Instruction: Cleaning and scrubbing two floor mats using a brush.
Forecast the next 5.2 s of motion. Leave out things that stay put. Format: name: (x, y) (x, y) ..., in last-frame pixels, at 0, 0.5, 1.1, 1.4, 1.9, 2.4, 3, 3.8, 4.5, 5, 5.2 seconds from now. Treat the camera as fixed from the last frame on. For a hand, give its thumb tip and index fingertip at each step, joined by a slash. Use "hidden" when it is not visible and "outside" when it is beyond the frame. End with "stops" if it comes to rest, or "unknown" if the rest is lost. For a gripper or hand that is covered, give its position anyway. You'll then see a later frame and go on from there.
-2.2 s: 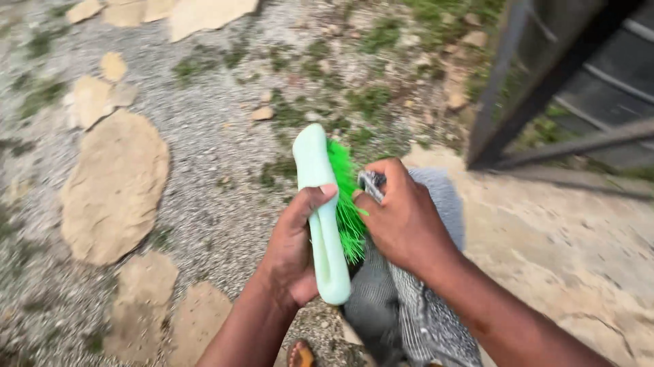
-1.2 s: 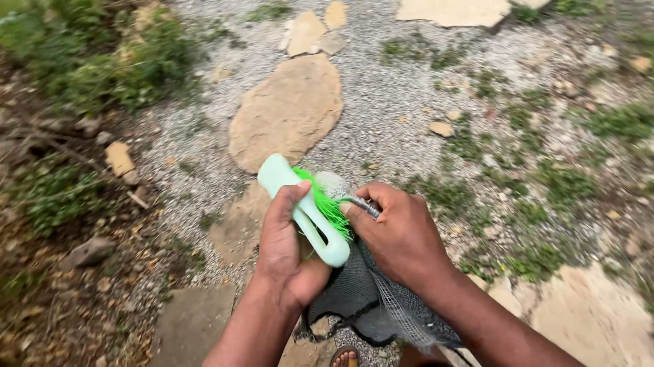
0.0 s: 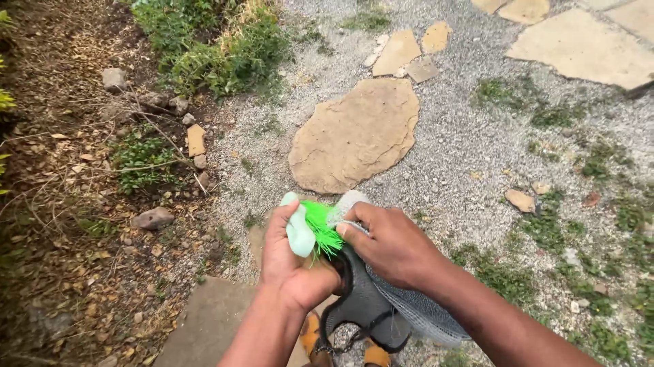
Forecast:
green hand brush: (307, 226) (239, 205) (203, 193) (206, 165) (262, 109) (306, 108) (357, 146) outside outside hidden hidden
dark mat with beige backing: (360, 304) (285, 283) (260, 247) (265, 223) (286, 180) (298, 184) (288, 209) outside outside hidden hidden
light gray mat: (421, 308) (330, 271) (278, 214) (286, 200) (338, 189) (328, 200) (319, 231) outside outside hidden hidden
left hand: (297, 197)/(312, 200) (237, 183)/(253, 181) (193, 173)/(212, 171) (198, 144)/(220, 148) (266, 86)/(279, 96) (318, 91)/(328, 104) (378, 139)/(379, 150) outside unknown
right hand: (342, 228)/(349, 230) (279, 237)/(274, 221) (277, 196)/(250, 193) (263, 167)/(253, 154) (302, 130)/(309, 136) (330, 154)/(340, 138) (368, 236)/(395, 214) outside outside unknown

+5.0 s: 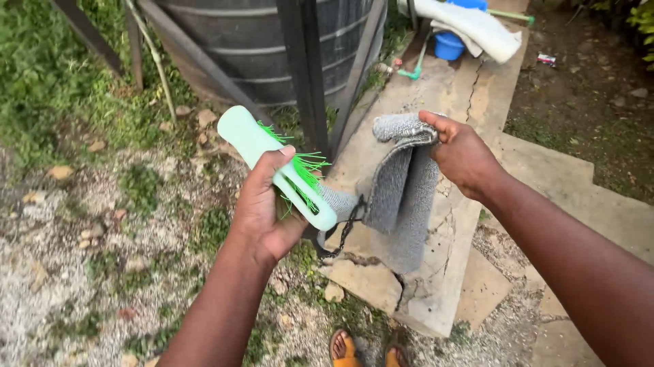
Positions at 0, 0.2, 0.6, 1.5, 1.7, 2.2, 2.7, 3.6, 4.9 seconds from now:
green hand brush: (276, 165) (271, 134) (306, 121) (361, 105) (362, 106) (403, 119) (454, 97) (383, 141) (548, 98)
dark mat with beige backing: (335, 216) (337, 188) (336, 197) (387, 172) (373, 183) (376, 189) (366, 159) (349, 198) (410, 113)
light gray mat: (405, 189) (411, 171) (411, 168) (419, 149) (419, 170) (388, 221) stops
left hand: (286, 150)/(294, 151) (285, 121)/(289, 125) (325, 112)/(321, 118) (380, 102)/(376, 109) (383, 103)/(378, 112) (422, 145)/(404, 152) (359, 120)/(372, 99) (331, 138)/(342, 90) (343, 44)/(347, 34)
right hand: (426, 157)/(415, 117) (429, 147)/(427, 106) (424, 162)/(429, 126) (434, 183)/(418, 159) (426, 162)/(421, 141) (403, 103)/(385, 120) (456, 99)/(420, 91) (405, 159)/(370, 151) (556, 141)/(559, 114)

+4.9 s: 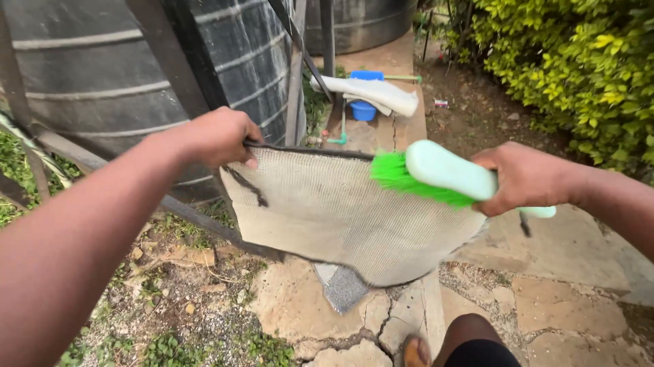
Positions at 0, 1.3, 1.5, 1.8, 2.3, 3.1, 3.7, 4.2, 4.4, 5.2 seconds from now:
green hand brush: (455, 179) (573, 23) outside outside outside outside outside outside outside outside
dark mat with beige backing: (342, 214) (464, 17) (487, 6) outside outside outside outside outside outside outside
left hand: (261, 163)/(263, 151) outside outside outside outside outside outside outside outside outside
right hand: (476, 218)/(468, 190) (609, 21)/(588, 5) outside outside outside outside outside outside outside outside

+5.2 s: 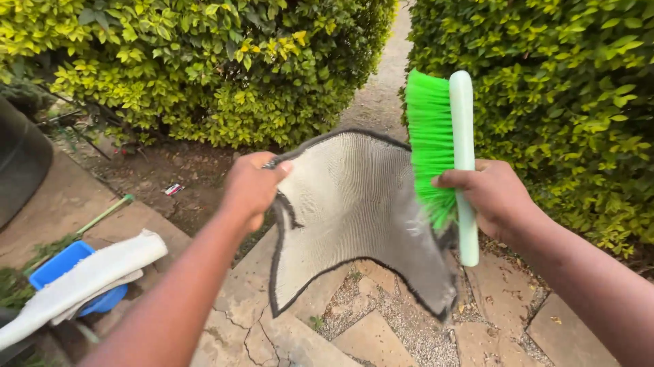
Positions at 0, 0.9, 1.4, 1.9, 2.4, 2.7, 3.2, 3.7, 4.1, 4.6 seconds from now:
green hand brush: (448, 155) (438, 197) (429, 197) (440, 211) (474, 192) (489, 184) (493, 183) (509, 176) (497, 192) (466, 210)
dark mat with beige backing: (353, 209) (365, 287) (354, 264) (352, 264) (379, 242) (388, 235) (404, 234) (414, 253) (415, 244) (391, 257)
left hand: (290, 167)/(289, 169) (385, 265)/(363, 213) (344, 221)/(352, 202) (332, 205)/(347, 179) (312, 178)/(321, 174) (297, 162)/(308, 167) (324, 182)/(327, 187) (333, 252)/(329, 242) (325, 188)/(322, 201) (360, 149)/(371, 159)
right hand: (439, 181)/(442, 183) (436, 207)/(402, 188) (424, 214)/(391, 201) (442, 249)/(423, 222) (466, 212)/(445, 195) (483, 196)/(465, 181) (491, 198)/(464, 178) (507, 199)/(478, 172) (499, 218)/(473, 198) (469, 237)/(458, 220)

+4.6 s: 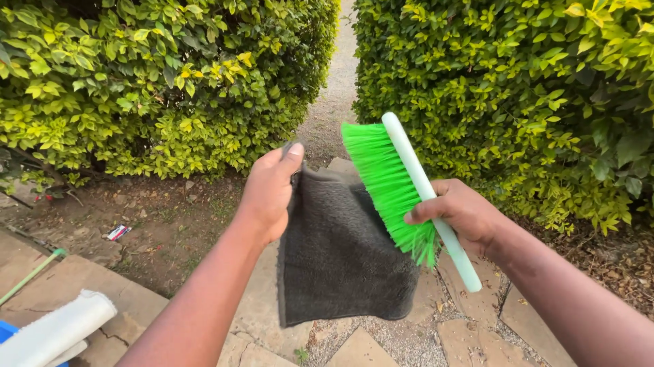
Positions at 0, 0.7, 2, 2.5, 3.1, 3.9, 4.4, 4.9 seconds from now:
green hand brush: (405, 194) (409, 190) (319, 229) (311, 209) (314, 216) (375, 188) (386, 183) (381, 208)
dark mat with beige backing: (342, 250) (350, 283) (343, 328) (336, 311) (338, 305) (349, 283) (347, 293) (321, 267)
left hand: (297, 149)/(310, 157) (367, 184)/(375, 191) (311, 184)/(312, 193) (299, 188)/(304, 196) (284, 184)/(294, 193) (337, 220)/(352, 222) (356, 251)/(361, 237) (335, 226)/(330, 213)
right hand: (410, 219)/(400, 205) (415, 226)/(376, 203) (319, 238)/(296, 236) (310, 224)/(296, 224) (313, 228)/(293, 224) (370, 194)/(349, 183) (381, 191)/(363, 183) (383, 226)/(357, 216)

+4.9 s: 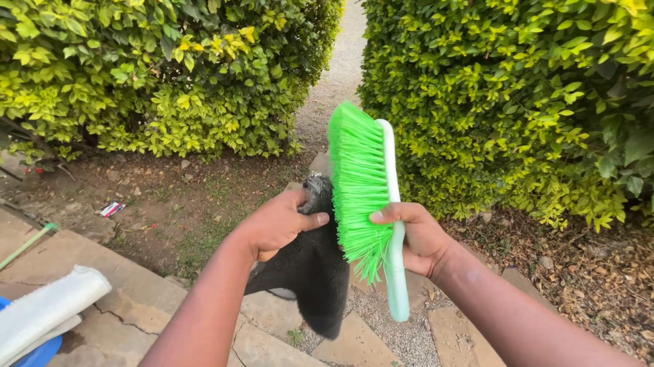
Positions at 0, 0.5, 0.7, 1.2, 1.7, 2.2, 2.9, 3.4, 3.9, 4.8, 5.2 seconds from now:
green hand brush: (372, 202) (367, 197) (366, 194) (354, 188) (368, 184) (409, 198) (391, 216) (374, 215) (370, 213) (345, 235) (352, 217)
dark mat with beige backing: (312, 260) (312, 267) (309, 270) (300, 264) (316, 260) (330, 236) (307, 294) (311, 298) (303, 273) (297, 275) (338, 299)
left hand: (326, 220)/(322, 207) (331, 217)/(330, 197) (330, 215)/(326, 200) (322, 210)/(322, 194) (329, 196)/(327, 181) (330, 188)/(321, 171) (336, 242)/(345, 228) (313, 232)/(322, 211) (313, 230)/(316, 221) (262, 207)/(264, 204) (306, 235)/(252, 187)
right hand: (374, 219)/(349, 210) (368, 223)/(343, 209) (367, 223)/(340, 207) (348, 215)/(334, 197) (359, 210)/(346, 195) (397, 209)/(382, 193) (386, 256)/(348, 232) (361, 253)/(340, 234) (366, 259)/(338, 230) (356, 275)/(330, 253) (356, 242)/(335, 227)

